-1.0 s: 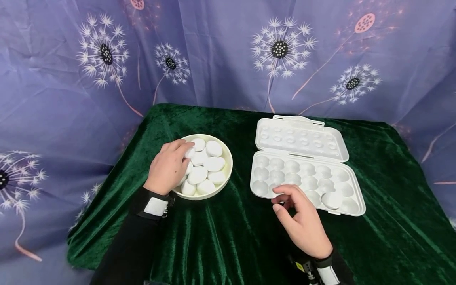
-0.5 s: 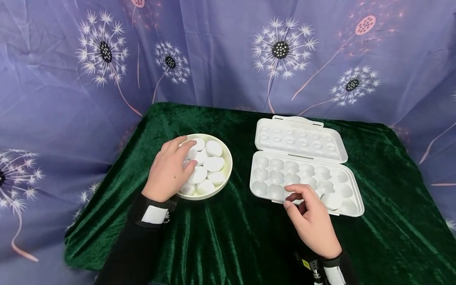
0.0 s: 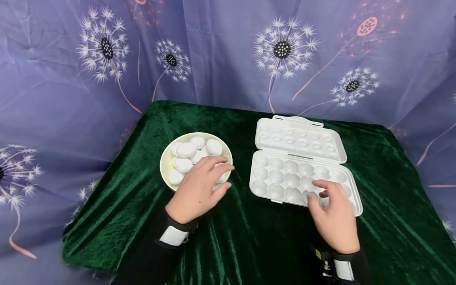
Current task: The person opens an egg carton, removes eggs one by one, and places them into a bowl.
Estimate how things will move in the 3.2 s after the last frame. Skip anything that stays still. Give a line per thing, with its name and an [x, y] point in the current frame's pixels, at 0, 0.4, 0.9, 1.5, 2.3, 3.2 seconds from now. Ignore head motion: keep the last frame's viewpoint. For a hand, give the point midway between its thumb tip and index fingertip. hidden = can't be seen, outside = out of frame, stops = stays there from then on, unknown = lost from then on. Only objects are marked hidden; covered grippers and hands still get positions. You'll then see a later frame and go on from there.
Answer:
white egg: [325, 200] [329, 200] [328, 200] [306, 188] [257, 200] [201, 165]
left hand: [233, 176] [255, 192] [256, 196] [259, 198] [264, 201] [207, 164]
right hand: [315, 189] [340, 194] [331, 196] [306, 185] [264, 196] [262, 200]

